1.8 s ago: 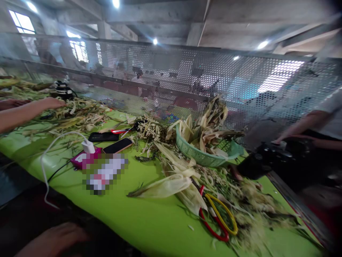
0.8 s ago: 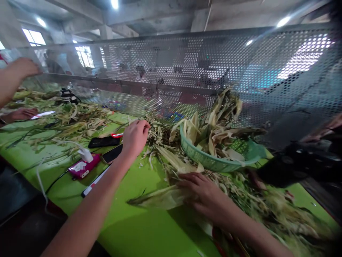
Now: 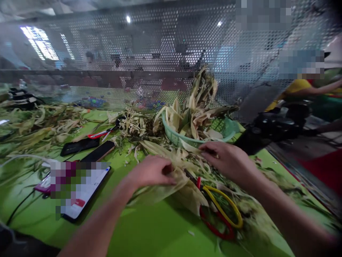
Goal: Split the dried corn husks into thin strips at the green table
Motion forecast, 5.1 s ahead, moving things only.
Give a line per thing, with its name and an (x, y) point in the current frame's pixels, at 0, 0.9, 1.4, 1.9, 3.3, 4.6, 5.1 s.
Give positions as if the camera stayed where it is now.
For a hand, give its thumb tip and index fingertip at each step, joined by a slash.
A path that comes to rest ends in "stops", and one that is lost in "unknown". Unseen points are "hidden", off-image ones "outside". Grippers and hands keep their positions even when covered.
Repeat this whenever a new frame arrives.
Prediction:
wide pale corn husk: (155, 191) (173, 154) (169, 146) (166, 145) (172, 141) (175, 149) (131, 134)
left hand: (175, 181)/(170, 174) (163, 140)/(163, 138) (171, 147)/(170, 148) (170, 151)/(170, 147) (181, 161)/(179, 157) (161, 143)/(160, 134) (128, 132)/(126, 130)
right hand: (202, 153)/(200, 151) (189, 158)/(191, 159) (186, 159)/(186, 168) (206, 162)/(194, 159) (188, 162)/(187, 163) (203, 152)/(203, 153) unknown

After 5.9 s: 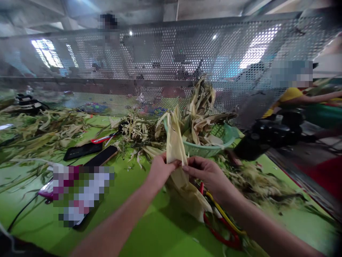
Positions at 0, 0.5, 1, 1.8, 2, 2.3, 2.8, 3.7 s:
wide pale corn husk: (175, 143) (178, 142) (180, 143) (138, 134) (135, 138) (159, 142) (173, 142) (184, 150)
left hand: (182, 163)/(179, 160) (184, 164)/(182, 157) (185, 165)/(184, 161) (137, 130)/(134, 132) (143, 140)/(142, 137) (167, 154)/(166, 147) (180, 160)/(180, 159) (189, 162)/(189, 161)
right hand: (183, 166)/(184, 168) (184, 167)/(185, 166) (186, 167)/(186, 168) (225, 138)/(228, 141) unknown

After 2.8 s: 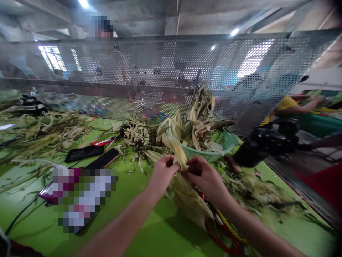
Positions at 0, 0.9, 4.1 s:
wide pale corn husk: (175, 146) (186, 155) (161, 151)
left hand: (182, 164)/(182, 164) (191, 167)/(191, 165) (171, 152)/(172, 157)

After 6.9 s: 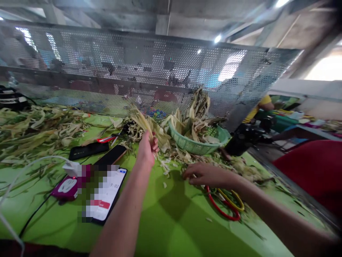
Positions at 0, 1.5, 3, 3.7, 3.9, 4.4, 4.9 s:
wide pale corn husk: (144, 125) (170, 133) (170, 134) (171, 134) (168, 134) stops
left hand: (150, 130)/(155, 135) (184, 147)/(185, 147) (185, 148)/(184, 148) (183, 146)/(186, 150) (182, 144)/(183, 148) (181, 146)/(184, 147) (182, 146)/(188, 149)
right hand: (189, 177)/(183, 176) (191, 153)/(191, 153) (187, 158)/(184, 157) (186, 159)/(187, 163) (186, 158)/(187, 162) (188, 158)/(190, 160) (185, 159)/(183, 160)

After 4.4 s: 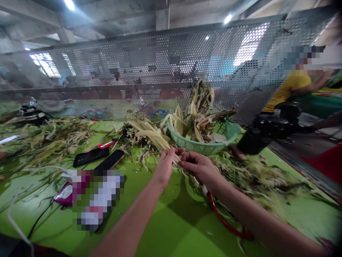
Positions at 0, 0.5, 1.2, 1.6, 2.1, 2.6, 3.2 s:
left hand: (173, 148)/(178, 149) (174, 148)/(182, 151) (171, 147)/(179, 149) (186, 157)/(185, 163) (185, 155)/(184, 166) (185, 153)/(185, 163) (185, 153)/(183, 162)
right hand: (180, 162)/(184, 164) (177, 163)/(176, 164) (177, 164)/(178, 165) (193, 156)/(195, 159) (193, 154)/(192, 151) (192, 152)/(191, 154) (192, 152)/(194, 156)

